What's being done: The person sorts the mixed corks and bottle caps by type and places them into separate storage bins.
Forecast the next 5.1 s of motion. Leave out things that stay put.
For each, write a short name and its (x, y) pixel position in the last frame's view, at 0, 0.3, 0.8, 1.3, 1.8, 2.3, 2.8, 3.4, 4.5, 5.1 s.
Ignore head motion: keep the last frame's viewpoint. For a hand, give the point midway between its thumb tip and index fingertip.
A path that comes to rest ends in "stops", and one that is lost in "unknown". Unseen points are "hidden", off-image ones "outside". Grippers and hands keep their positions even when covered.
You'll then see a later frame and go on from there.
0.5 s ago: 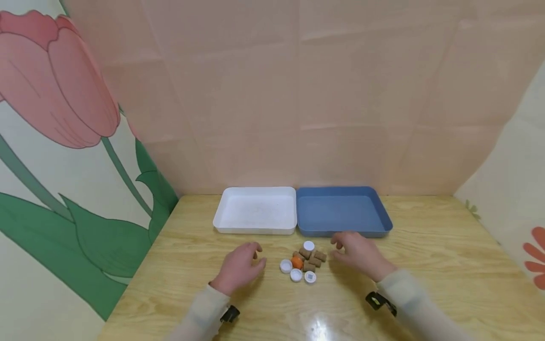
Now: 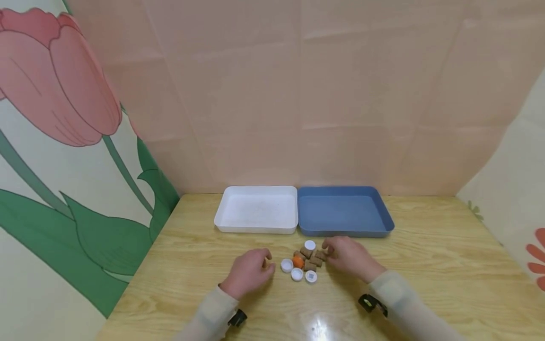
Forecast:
brown cork: (321, 255) (319, 254) (320, 252) (331, 237) (341, 221) (347, 218) (350, 221) (351, 222) (343, 228) (343, 228)
left hand: (283, 263) (285, 266) (285, 267) (284, 269) (285, 270) (282, 270) (278, 267) (280, 267) (292, 262) (296, 265)
right hand: (336, 255) (333, 255) (333, 253) (343, 240) (353, 224) (359, 220) (362, 221) (361, 222) (362, 233) (362, 232)

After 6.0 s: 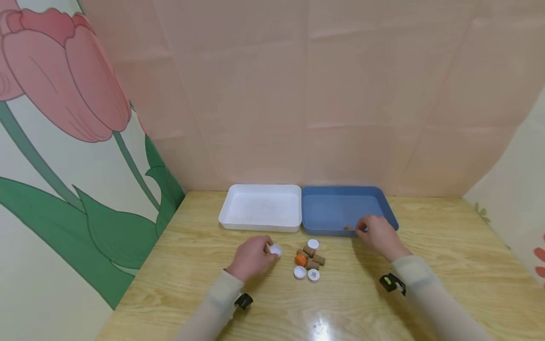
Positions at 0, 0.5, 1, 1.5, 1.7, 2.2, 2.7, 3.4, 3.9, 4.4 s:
white bottle cap: (275, 250) (256, 231) (249, 219) (248, 215) (248, 215) hidden hidden hidden hidden hidden
left hand: (285, 252) (265, 233) (260, 220) (259, 216) (259, 216) (257, 220) (258, 217) (266, 228) stops
right hand: (367, 232) (367, 232) (366, 232) (366, 233) (366, 232) (366, 232) (366, 232) (364, 234) (359, 233) (340, 247)

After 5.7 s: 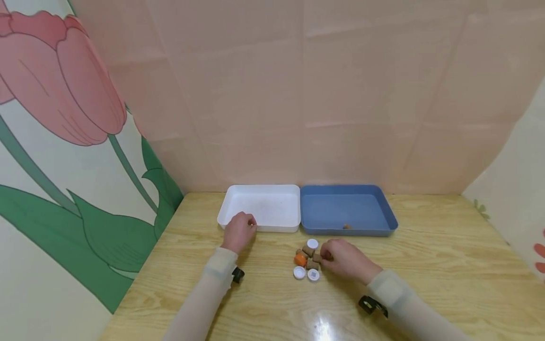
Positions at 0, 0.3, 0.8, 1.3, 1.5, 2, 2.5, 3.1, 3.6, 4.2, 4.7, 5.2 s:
brown cork: (318, 259) (318, 256) (326, 241) (341, 224) (347, 219) (357, 218) (359, 222) (360, 222) (360, 224) (356, 227) stops
left hand: (265, 227) (265, 227) (264, 228) (265, 228) (265, 228) (265, 228) (265, 228) (265, 228) (277, 233) (292, 247) (301, 253) (307, 258)
right hand: (332, 262) (333, 259) (340, 246) (355, 228) (360, 225) (371, 222) (374, 224) (373, 225) (374, 226) (371, 231) stops

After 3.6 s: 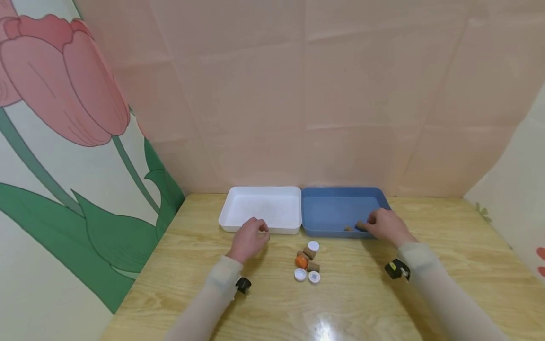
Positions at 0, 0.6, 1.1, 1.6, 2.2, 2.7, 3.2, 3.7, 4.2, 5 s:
orange bottle cap: (301, 261) (301, 261) (301, 261) (301, 261) (303, 261) (299, 257) (293, 246) (269, 220) (260, 215) (259, 216)
left hand: (278, 234) (293, 248) (302, 255) (308, 259) (311, 261) (307, 258) (300, 247) (278, 221) (267, 215) (265, 217)

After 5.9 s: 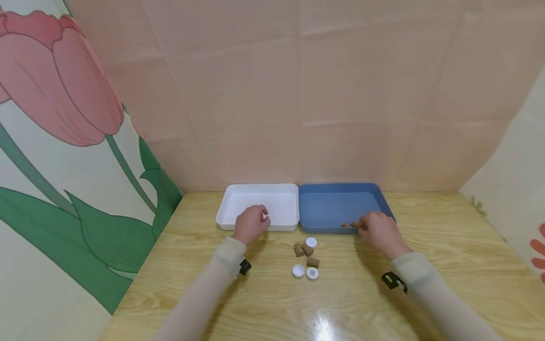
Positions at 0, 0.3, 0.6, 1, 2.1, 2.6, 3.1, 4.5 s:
brown cork: (307, 249) (307, 249) (307, 249) (307, 249) (307, 249) (306, 248) (305, 248) (333, 222)
left hand: (277, 218) (290, 229) (291, 230) (284, 227) (284, 227) (285, 227) (285, 228) (234, 219)
right hand: (370, 229) (370, 229) (370, 229) (370, 229) (323, 244) (319, 252) (319, 251) (345, 225)

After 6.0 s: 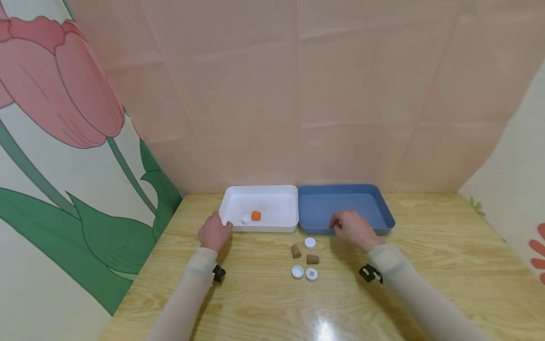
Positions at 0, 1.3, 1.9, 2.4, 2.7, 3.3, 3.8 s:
white bottle cap: (297, 272) (297, 272) (297, 272) (298, 270) (295, 264) (280, 232) (268, 218)
left hand: (233, 219) (288, 256) (304, 273) (307, 274) (304, 268) (290, 235) (279, 219)

